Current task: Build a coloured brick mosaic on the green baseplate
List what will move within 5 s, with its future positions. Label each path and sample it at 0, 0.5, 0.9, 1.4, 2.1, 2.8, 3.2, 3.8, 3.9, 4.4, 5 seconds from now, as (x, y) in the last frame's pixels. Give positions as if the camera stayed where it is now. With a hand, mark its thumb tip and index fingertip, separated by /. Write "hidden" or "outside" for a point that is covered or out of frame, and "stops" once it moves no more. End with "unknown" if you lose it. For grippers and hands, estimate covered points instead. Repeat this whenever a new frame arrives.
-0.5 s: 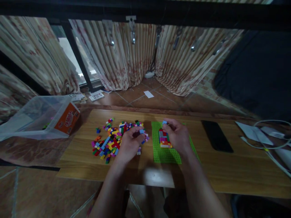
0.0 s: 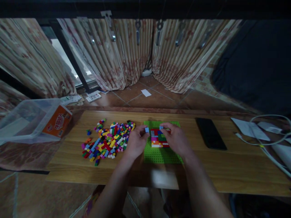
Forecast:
light blue square brick: (147, 130) (149, 129) (135, 126) (118, 125) (134, 130) (118, 126) (118, 127) (137, 134) (142, 137) (142, 138) hidden
light blue square brick: (161, 128) (162, 129) (141, 144) (134, 149) stops
narrow yellow brick: hidden hidden hidden hidden hidden hidden hidden (156, 124) (157, 126) (153, 129) (152, 131)
left hand: (149, 134)/(150, 127) (148, 132)/(151, 126) (135, 130)/(137, 123) (122, 128)/(118, 122) (135, 132)/(136, 129) (119, 129)/(120, 126) (118, 130)/(120, 127) (136, 137)/(140, 134) (140, 139)/(145, 137) (140, 141)/(145, 140) (143, 140)/(148, 136)
right hand: (162, 129)/(159, 127) (162, 130)/(159, 128) (142, 146)/(138, 144) (135, 151)/(131, 150) (149, 131)/(146, 127) (137, 130)/(133, 131) (136, 132)/(134, 133) (158, 124)/(157, 125) (159, 126)/(158, 127) (156, 128)/(153, 129) (152, 134)/(150, 130)

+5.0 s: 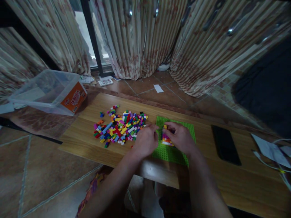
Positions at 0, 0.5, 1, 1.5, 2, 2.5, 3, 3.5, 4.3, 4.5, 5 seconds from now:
light blue square brick: hidden hidden hidden hidden (150, 139) (151, 140) (170, 126) (170, 131) (168, 129) stops
left hand: (155, 134)/(160, 131) (160, 137)/(165, 134) (161, 138)/(164, 133) (161, 139)/(163, 134) (146, 124)/(151, 119) (138, 118)/(142, 114) (145, 122)/(148, 119) (159, 132)/(162, 124) (164, 135)/(165, 123) stops
right hand: (164, 130)/(162, 126) (165, 131)/(163, 127) (164, 131)/(164, 128) (163, 131)/(163, 128) (167, 126)/(166, 124) (150, 142)/(146, 139) (166, 127)/(166, 123) (173, 131)/(167, 125) (169, 132)/(166, 129) stops

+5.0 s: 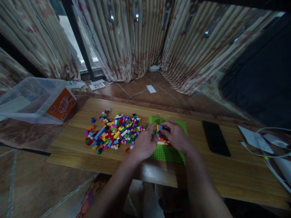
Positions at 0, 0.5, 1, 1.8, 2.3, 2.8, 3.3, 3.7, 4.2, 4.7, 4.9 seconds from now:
left hand: (158, 136)/(158, 124) (157, 136)/(159, 124) (157, 136)/(159, 125) (149, 128)/(149, 119) (116, 113)/(113, 109) (118, 114)/(116, 111) (121, 115)/(120, 111) (114, 114)/(112, 110) (112, 115)/(111, 111) stops
right hand: (162, 130)/(159, 128) (161, 130)/(158, 128) (161, 130)/(158, 128) (169, 124)/(166, 122) (142, 136)/(139, 136) (136, 143)/(132, 142) (140, 142)/(136, 142) (139, 141)/(135, 141) (122, 140)/(120, 135) (123, 135)/(122, 136) (132, 126)/(131, 127)

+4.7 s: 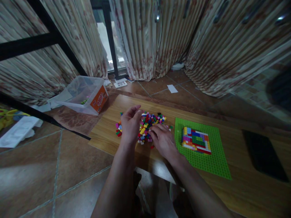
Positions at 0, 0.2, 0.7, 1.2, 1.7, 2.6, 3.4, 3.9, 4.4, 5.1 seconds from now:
small white brick: hidden (162, 121) (203, 121) (199, 129) (194, 130) (193, 130) stops
left hand: (143, 110)/(141, 107) (144, 110)/(142, 107) (163, 119)/(163, 117) (181, 134)/(184, 134) (181, 136)/(185, 137) (181, 137)/(184, 138) (180, 137)/(183, 139) (180, 138)/(184, 140) (181, 138)/(184, 139) (151, 110)/(149, 108)
right hand: (150, 131)/(148, 132) (162, 123)/(160, 124) (200, 123)/(200, 121) (196, 132)/(196, 127) (189, 132)/(190, 129) (190, 135)/(189, 128) (193, 128)/(190, 128) (191, 129)/(189, 129) (197, 126)/(193, 127) (176, 135)/(172, 135)

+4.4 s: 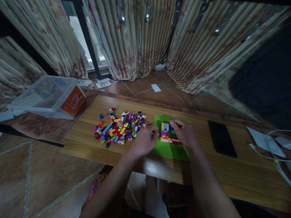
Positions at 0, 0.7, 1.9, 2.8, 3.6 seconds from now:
left hand: (157, 134)/(161, 135) (126, 111)/(126, 109) (129, 112)/(128, 110) (134, 114)/(132, 111) (135, 114)/(133, 112)
right hand: (171, 122)/(169, 123) (151, 132)/(149, 133) (148, 130)/(147, 132) (166, 128)/(166, 130) (169, 126)/(169, 125)

